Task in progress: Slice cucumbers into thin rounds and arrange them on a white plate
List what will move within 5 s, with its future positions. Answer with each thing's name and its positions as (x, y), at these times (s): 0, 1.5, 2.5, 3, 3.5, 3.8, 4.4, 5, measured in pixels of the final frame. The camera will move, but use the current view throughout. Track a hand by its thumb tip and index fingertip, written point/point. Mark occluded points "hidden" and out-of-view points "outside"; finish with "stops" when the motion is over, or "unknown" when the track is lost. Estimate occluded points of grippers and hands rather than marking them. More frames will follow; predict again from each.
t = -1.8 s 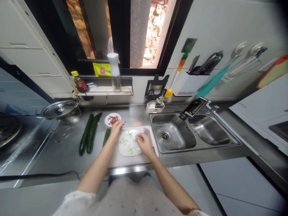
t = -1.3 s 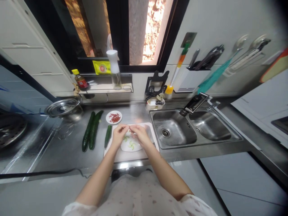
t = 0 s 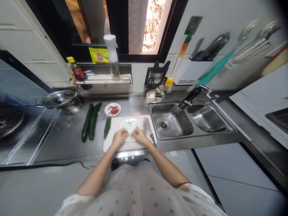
left hand: (127, 133)/(127, 132) (129, 135)/(129, 134) (129, 135)/(129, 134) (128, 135)/(129, 134) (129, 135)/(129, 134) (128, 133)/(128, 133) (113, 117)/(113, 117) (115, 112)/(115, 110)
right hand: (133, 134)/(132, 135) (132, 135)/(132, 136) (132, 135)/(133, 135) (133, 134)/(133, 134) (133, 135)/(133, 135) (134, 133)/(134, 133) (138, 131)/(139, 133) (139, 132)/(139, 134)

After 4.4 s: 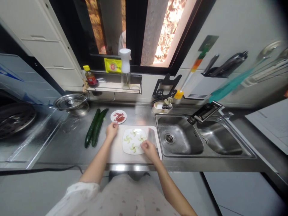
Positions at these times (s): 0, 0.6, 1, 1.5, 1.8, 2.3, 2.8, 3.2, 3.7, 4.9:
small red garnish piece: hidden hidden hidden hidden (120, 118) (127, 127) (128, 131) (128, 131) (129, 133) (127, 138)
left hand: (117, 125)/(117, 125) (120, 120)/(121, 118) (121, 119)/(121, 119) (120, 117)/(120, 117) (123, 117)/(122, 118) (126, 128)/(126, 128) (127, 132)/(127, 132) (126, 132)/(126, 132) (125, 134)/(125, 134) (125, 137)/(126, 137)
right hand: (142, 144)/(142, 147) (143, 145)/(143, 148) (144, 146)/(143, 148) (142, 145)/(142, 147) (140, 143)/(140, 146) (133, 131)/(133, 133) (130, 131)/(130, 133) (130, 132)/(129, 133) (131, 133)/(130, 134) (129, 138)/(129, 140)

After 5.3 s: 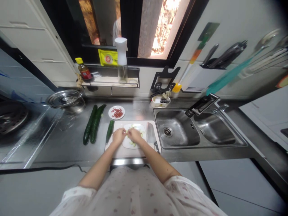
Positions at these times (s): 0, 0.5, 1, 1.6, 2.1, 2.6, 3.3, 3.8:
left hand: (126, 133)/(125, 132) (126, 133)/(125, 131) (125, 133)/(125, 131) (126, 133)/(125, 131) (122, 132)/(123, 130) (116, 135)/(117, 134) (122, 142)/(121, 138) (123, 142)/(123, 138)
right hand: (129, 133)/(129, 134) (129, 133)/(129, 134) (129, 133)/(130, 133) (129, 133)/(130, 134) (134, 129)/(134, 129) (149, 128)/(149, 129) (145, 143)/(146, 139) (146, 144)/(146, 139)

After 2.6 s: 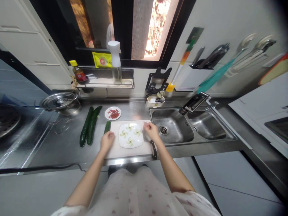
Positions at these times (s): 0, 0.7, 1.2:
left hand: (113, 136)/(113, 134) (119, 141)/(118, 138) (120, 142)/(120, 138)
right hand: (145, 126)/(145, 128) (142, 141)/(142, 138) (143, 142)/(142, 138)

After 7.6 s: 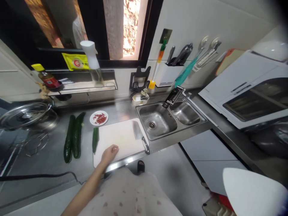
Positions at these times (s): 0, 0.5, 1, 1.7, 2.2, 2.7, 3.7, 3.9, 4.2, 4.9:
empty white square plate: hidden hidden (180, 138) (148, 124) (132, 120) (122, 113) stops
left hand: (117, 149)/(118, 148) (117, 149)/(117, 148) (117, 149)/(117, 149) (127, 132)/(128, 134) (124, 123)/(123, 124) (115, 117)/(114, 118) (114, 121)/(114, 120) stops

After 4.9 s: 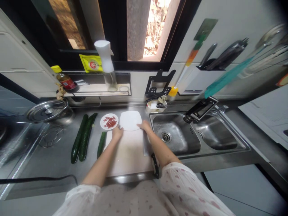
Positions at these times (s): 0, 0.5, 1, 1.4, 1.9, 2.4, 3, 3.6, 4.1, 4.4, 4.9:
cut cucumber piece: (102, 144) (102, 140) (103, 137) (108, 140) (119, 149) (120, 149) (122, 148) (123, 148) stops
kitchen knife with black handle: (150, 150) (150, 150) (148, 146) (148, 146) (148, 147) (144, 142) (128, 145) (127, 146) (127, 147) (128, 148) (130, 152)
left hand: (123, 128)/(122, 127) (105, 141)/(102, 136) (106, 140)/(100, 136) (111, 146)/(108, 139) (119, 157)/(121, 148) (119, 156)/(122, 147) (122, 153)/(125, 147) (123, 154)/(127, 148) stops
right hand: (137, 125)/(140, 123) (149, 139)/(151, 138) (150, 151)/(153, 150) (150, 150)/(153, 149) (150, 150)/(153, 150) (147, 147)/(148, 147) (134, 153)/(134, 152) (133, 154)/(133, 153) (133, 155)/(133, 154) (135, 158)/(134, 157) (138, 163)/(136, 162)

